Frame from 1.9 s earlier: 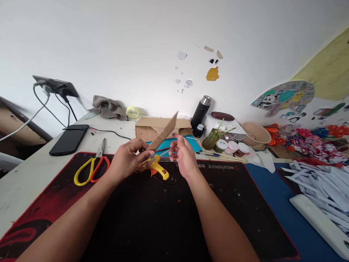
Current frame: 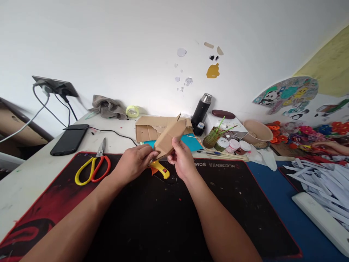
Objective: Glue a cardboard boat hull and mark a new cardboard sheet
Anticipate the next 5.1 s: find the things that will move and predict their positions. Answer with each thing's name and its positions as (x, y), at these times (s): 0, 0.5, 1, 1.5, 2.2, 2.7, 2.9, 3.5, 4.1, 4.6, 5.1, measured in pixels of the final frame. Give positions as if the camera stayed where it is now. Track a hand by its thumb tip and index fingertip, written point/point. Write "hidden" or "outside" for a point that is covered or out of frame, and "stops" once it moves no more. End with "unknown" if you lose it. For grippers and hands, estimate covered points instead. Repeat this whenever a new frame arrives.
cardboard boat hull: (170, 137) (175, 136) (158, 139) (158, 141) (154, 147) (156, 149) (152, 143) (156, 148) (156, 149) (137, 136) (140, 136)
left hand: (157, 152)/(149, 160) (136, 133)/(133, 128) (151, 144)/(153, 149) (154, 147)/(153, 155) (149, 141)/(153, 145) (152, 144)/(155, 150) (149, 141)/(147, 148) (153, 144)/(146, 155) (155, 146)/(147, 156) (130, 128)/(132, 130) (135, 131)/(136, 135)
right hand: (172, 136)/(172, 146) (180, 132)/(177, 141) (171, 138)/(163, 149) (166, 140)/(165, 151) (167, 139)/(166, 152) (168, 138)/(167, 150) (172, 136)/(171, 143) (172, 137)/(173, 142) (179, 134)/(180, 142) (165, 141)/(172, 155) (145, 160)/(145, 164)

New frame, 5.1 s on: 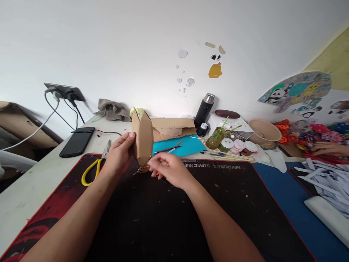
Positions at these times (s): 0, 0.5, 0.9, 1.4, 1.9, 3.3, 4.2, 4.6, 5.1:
cardboard boat hull: (142, 138) (159, 148) (158, 150) (161, 158) (155, 157) (153, 152) (148, 149) (150, 152) (157, 159)
left hand: (138, 133)/(139, 137) (153, 147)/(152, 153) (157, 149)/(155, 156) (162, 154)/(159, 152) (155, 146)/(153, 145) (151, 139)/(153, 144) (147, 142)/(147, 142) (147, 144)/(146, 145) (156, 148)/(155, 147)
right hand: (147, 161)/(148, 166) (168, 141)/(162, 142) (168, 142)/(160, 146) (163, 143)/(157, 149) (164, 144)/(160, 152) (158, 148)/(155, 157) (157, 148)/(156, 160) (151, 153)/(154, 162) (167, 142)/(163, 151)

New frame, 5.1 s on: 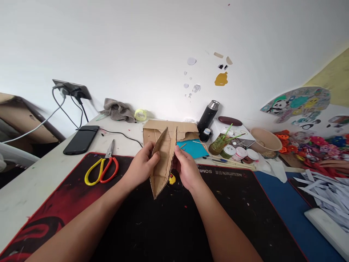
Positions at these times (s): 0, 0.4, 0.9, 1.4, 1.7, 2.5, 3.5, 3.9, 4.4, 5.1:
cardboard boat hull: (163, 162) (159, 165) (150, 183) (142, 189) (140, 189) (140, 194) (128, 201) (123, 203) (144, 181) (146, 187)
left hand: (162, 151)/(161, 150) (161, 152)/(162, 143) (165, 160)/(165, 156) (166, 164)/(165, 160) (166, 167)/(166, 163) (166, 161)/(166, 162) (166, 165)/(159, 168) (166, 165)/(160, 169) (158, 146)/(153, 147) (165, 155)/(161, 156)
right hand: (174, 146)/(168, 155) (170, 148)/(167, 159) (175, 146)/(170, 146) (176, 146)/(175, 150) (176, 148)/(176, 152) (173, 153)/(171, 157) (168, 157)/(167, 162) (170, 158)/(167, 163) (169, 155)/(171, 160) (165, 152)/(164, 156)

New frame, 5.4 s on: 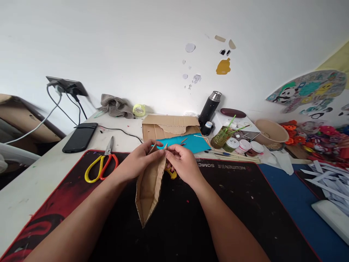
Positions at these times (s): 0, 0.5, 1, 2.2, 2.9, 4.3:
cardboard boat hull: (151, 184) (161, 177) (162, 172) (161, 177) (160, 179) (162, 180)
right hand: (163, 151)/(164, 153) (171, 143)/(172, 147) (170, 145)/(171, 149) (167, 147)/(170, 151) (167, 145)/(171, 151) (167, 147)/(167, 144)

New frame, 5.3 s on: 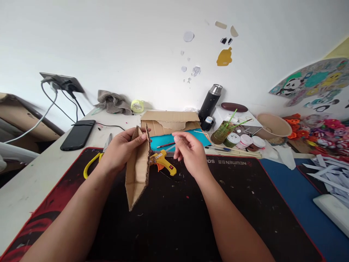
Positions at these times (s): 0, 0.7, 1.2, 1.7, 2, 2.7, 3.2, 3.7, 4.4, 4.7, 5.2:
cardboard boat hull: (138, 167) (89, 159) (31, 149) (39, 151) (98, 155) (125, 173) (127, 152) (132, 153) stops
scissors with yellow and red handles: (98, 159) (98, 159) (103, 157) (108, 155) (134, 132) (154, 153) (168, 149) (170, 152) stops
right hand: (172, 136)/(170, 137) (117, 160)/(121, 160) (97, 168)/(99, 170) (98, 156)/(111, 152) (131, 132)/(140, 131) (148, 148)/(146, 147) (161, 148)/(156, 138) (156, 149)/(158, 145) (154, 156)/(156, 147) (155, 155)/(157, 148) (155, 153)/(158, 149)

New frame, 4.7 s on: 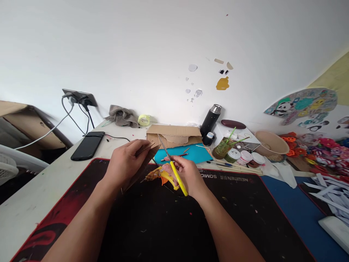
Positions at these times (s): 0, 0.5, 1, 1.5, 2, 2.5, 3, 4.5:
scissors with yellow and red handles: (174, 167) (174, 167) (182, 160) (197, 178) (214, 186) (214, 194) (219, 192) (219, 192)
yellow hot glue gun: (162, 176) (162, 176) (162, 176) (162, 176) (162, 176) (162, 176) (162, 175) (188, 151)
left hand: (150, 148)/(151, 147) (150, 148)/(151, 147) (145, 140)/(143, 140) (150, 144)/(146, 144) (143, 144)/(141, 140) (144, 143)/(142, 139) (144, 142)/(142, 140) (154, 154)/(155, 152)
right hand: (162, 168)/(162, 161) (162, 166)/(164, 162) (171, 155)/(173, 156) (189, 177)/(190, 172) (210, 187)/(213, 182) (204, 183)/(205, 180) (166, 179)/(174, 176) (184, 148)/(180, 162)

